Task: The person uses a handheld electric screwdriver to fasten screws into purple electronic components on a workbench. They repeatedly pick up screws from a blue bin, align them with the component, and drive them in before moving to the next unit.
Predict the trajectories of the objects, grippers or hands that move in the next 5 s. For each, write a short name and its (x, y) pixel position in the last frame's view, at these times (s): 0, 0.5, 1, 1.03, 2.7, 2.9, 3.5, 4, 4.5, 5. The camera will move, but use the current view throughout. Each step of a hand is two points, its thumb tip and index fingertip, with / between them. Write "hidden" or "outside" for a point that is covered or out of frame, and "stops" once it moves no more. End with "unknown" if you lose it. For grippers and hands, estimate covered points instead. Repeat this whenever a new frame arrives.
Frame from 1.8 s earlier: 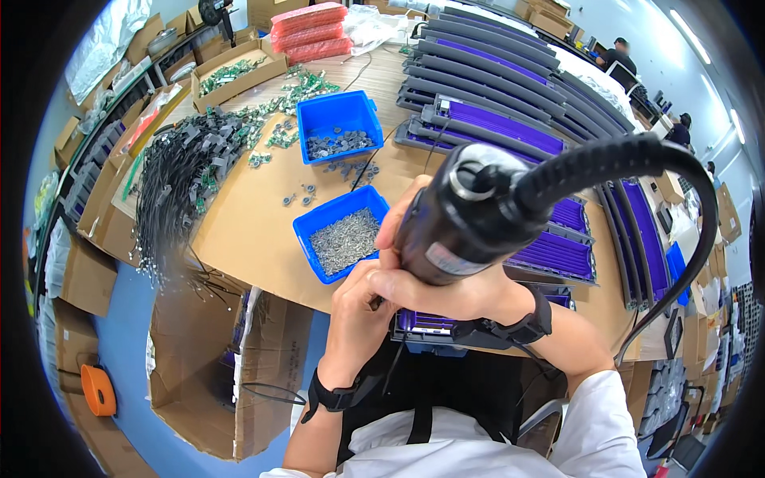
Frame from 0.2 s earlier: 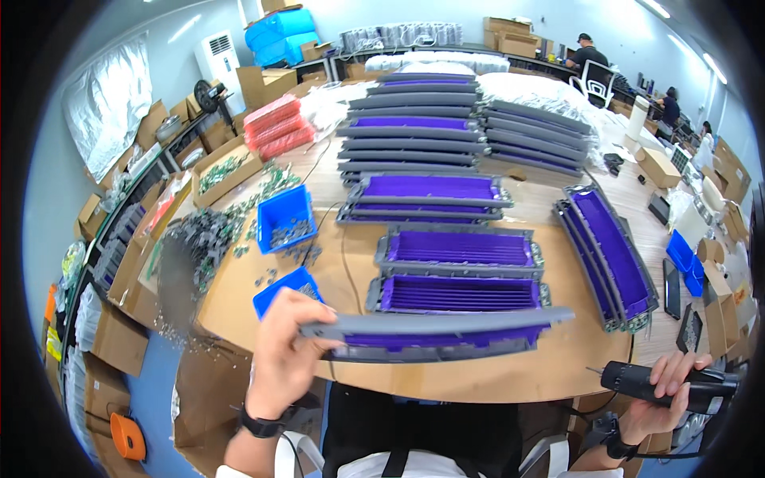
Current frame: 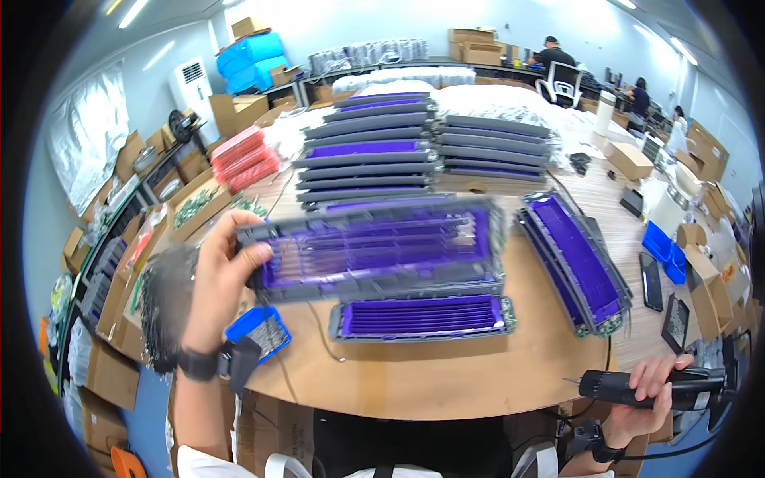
black electric screwdriver: (651, 388) (666, 385) (655, 395) (652, 398) (597, 345) (556, 352) (446, 365) (452, 346) (347, 355) (314, 340)
purple and gray housing: (373, 251) (334, 201) (409, 199) (402, 201) (378, 200) stops
gray sensor with black wire: hidden hidden hidden hidden hidden (156, 312) (85, 321) (154, 396) (305, 375) (312, 369)
left hand: (271, 252)/(263, 228) (299, 193)/(305, 189) (406, 291)/(410, 249) (407, 311)/(415, 267) (166, 321)/(159, 305) (159, 313)/(155, 307) (77, 319)/(79, 308) (149, 382)/(157, 374) (299, 375)/(308, 358) (299, 358)/(322, 358)
right hand: (668, 384)/(678, 361) (634, 383)/(653, 356) (628, 386)/(646, 367) (625, 388)/(643, 368) (550, 338)/(565, 310) (519, 352)/(534, 327) (456, 367)/(447, 346) (457, 357)/(447, 335) (352, 383)/(343, 341) (313, 372)/(320, 336)

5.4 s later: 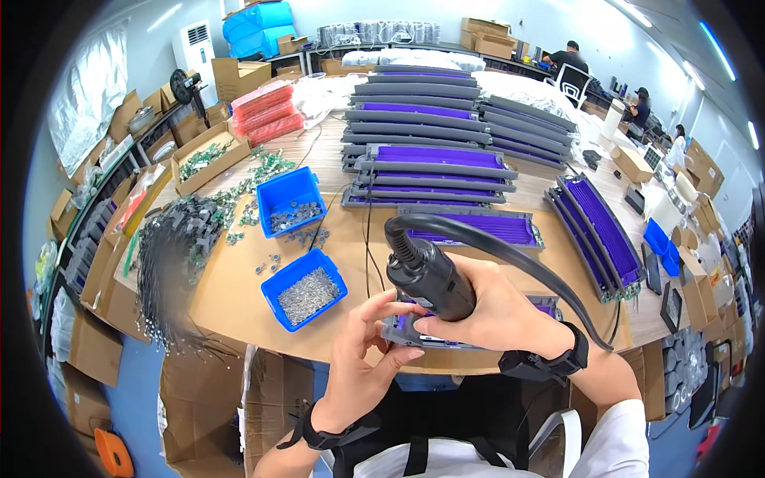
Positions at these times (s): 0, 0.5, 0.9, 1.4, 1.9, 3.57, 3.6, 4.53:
black electric screwdriver: (430, 278) (441, 278) (435, 294) (427, 251) (410, 281) (427, 275) (427, 275) (420, 286)
gray sensor with black wire: (403, 326) (408, 332) (407, 347) (404, 289) (403, 310) (411, 311) (411, 312) (408, 320)
left hand: (418, 347)/(391, 289) (399, 341)/(414, 340) (381, 324)/(414, 347) (398, 318)/(407, 321) (392, 341)/(401, 326) (392, 314)/(381, 283) (388, 313)/(380, 284) (403, 330)/(400, 304)
right hand: (424, 327)/(417, 279) (427, 328)/(428, 286) (431, 341)/(429, 292) (422, 280)/(434, 246) (423, 296)/(416, 268) (435, 297)/(432, 265) (435, 297)/(432, 266) (431, 305)/(425, 273)

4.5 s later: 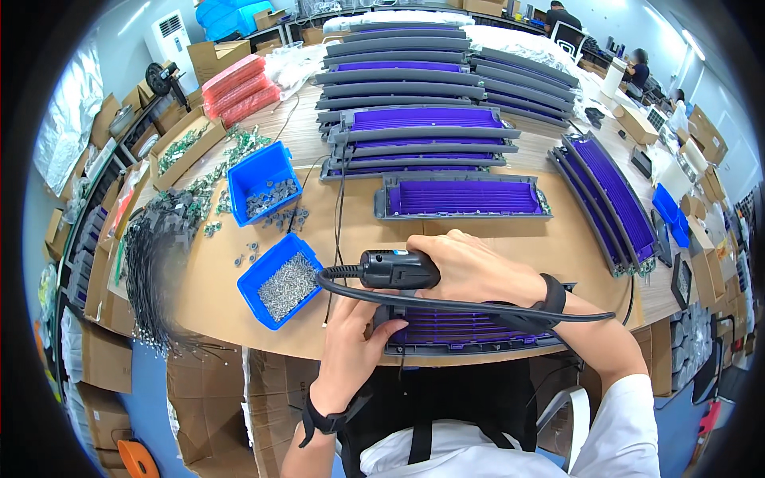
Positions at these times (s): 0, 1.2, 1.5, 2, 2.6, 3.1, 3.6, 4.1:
black electric screwdriver: (412, 270) (392, 267) (390, 273) (389, 277) (452, 144) (326, 204) (320, 212) (336, 198)
purple and gray housing: (472, 325) (464, 324) (463, 323) (459, 326) (448, 320) (437, 324) stops
gray sensor with black wire: (400, 310) (389, 308) (389, 308) (388, 310) (380, 309) stops
left hand: (396, 321)/(390, 293) (384, 317)/(383, 294) (383, 321)/(380, 292) (385, 316)/(383, 296) (379, 316)/(375, 294) (381, 318)/(372, 294) (378, 317)/(367, 296) (380, 316)/(364, 286)
right hand: (426, 292)/(417, 254) (401, 292)/(400, 257) (396, 291)/(401, 264) (401, 297)/(401, 268) (378, 199)/(386, 158) (278, 242)/(281, 196) (276, 247)/(278, 204) (295, 221)/(299, 175)

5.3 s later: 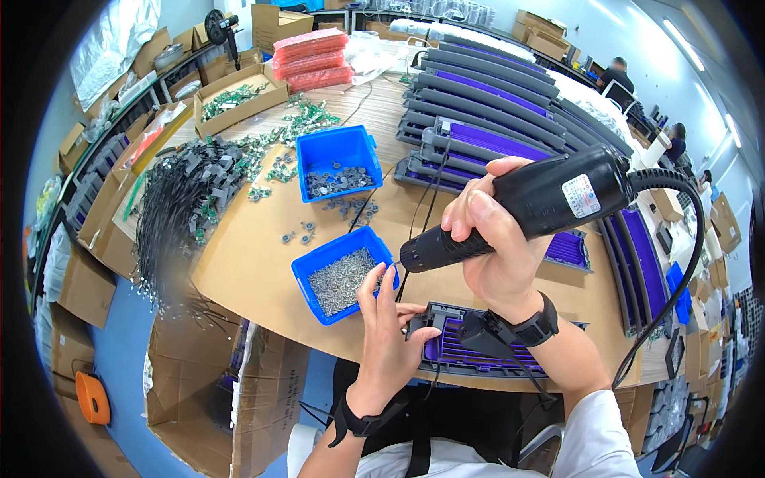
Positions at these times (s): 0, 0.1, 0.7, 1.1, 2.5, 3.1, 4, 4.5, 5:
black electric screwdriver: (526, 207) (527, 207) (559, 219) (562, 225) (580, 243) (570, 248) (575, 243) (487, 217) (506, 215)
left hand: (436, 330)/(398, 265) (435, 330)/(399, 264) (438, 330)/(425, 274) (438, 332)/(426, 277) (438, 329)/(436, 304) stops
right hand: (476, 195)/(488, 155) (478, 195)/(489, 155) (514, 210)/(525, 168) (515, 217)/(525, 177) (501, 272)/(521, 223) (491, 285)/(509, 239) (495, 263)/(515, 212) (420, 227)/(434, 192) (447, 217)/(463, 178)

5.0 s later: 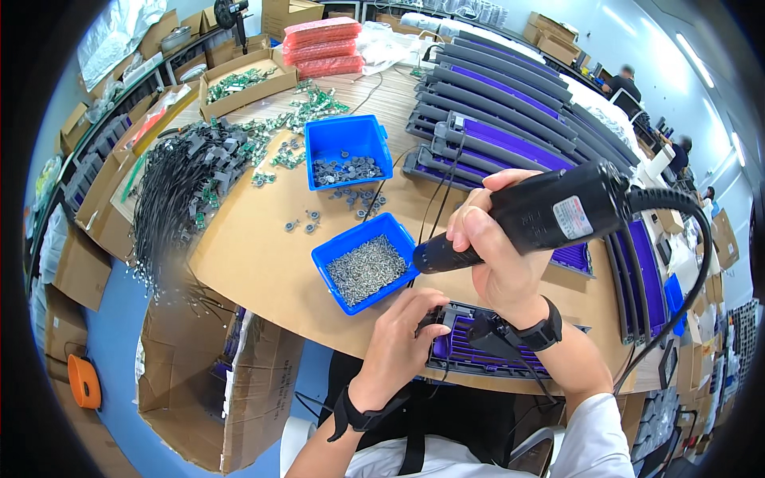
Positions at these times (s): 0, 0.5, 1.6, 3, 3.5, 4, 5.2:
black electric screwdriver: (526, 216) (560, 217) (582, 223) (546, 236) (534, 248) (663, 288) (665, 416)
purple and gray housing: (507, 344) (504, 343) (504, 343) (500, 346) (501, 346) (508, 345) (555, 364)
left hand: (445, 329)/(444, 302) (444, 329)/(431, 279) (443, 330)/(437, 292) (443, 326)/(443, 299) (440, 328)/(439, 305) (454, 329)/(445, 292) (465, 360)/(487, 351)
right hand: (467, 213)/(485, 175) (515, 206)/(527, 166) (536, 213)/(546, 174) (464, 270)/(477, 231) (448, 296)/(469, 260) (617, 301)/(636, 236) (678, 414)/(685, 402)

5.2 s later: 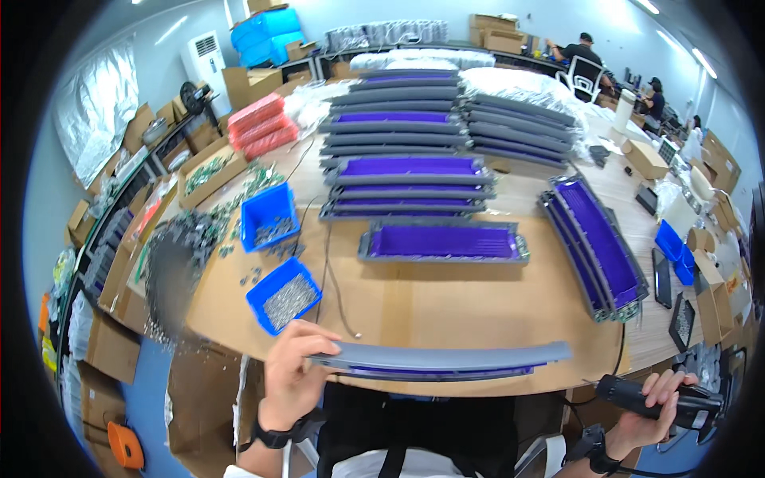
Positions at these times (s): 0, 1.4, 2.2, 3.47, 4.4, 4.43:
black electric screwdriver: (657, 400) (653, 411) (661, 423) (680, 416) (665, 413) (665, 413)
purple and gray housing: (436, 360) (421, 148) stops
purple and gray housing: (445, 243) (466, 252) (515, 316) stops
stack of purple and gray housings: (598, 245) (598, 245) (598, 245) (608, 248) (487, 298) (478, 298)
left hand: (336, 357)/(331, 344) (416, 278)/(431, 266) (523, 277)/(544, 241) (580, 245)/(628, 242) (474, 324)/(511, 260) (468, 324)/(504, 258)
right hand: (674, 395)/(686, 375) (649, 403)/(668, 388) (647, 411)/(668, 399) (674, 412)/(691, 400) (671, 409)/(683, 393) (669, 408)/(681, 393)

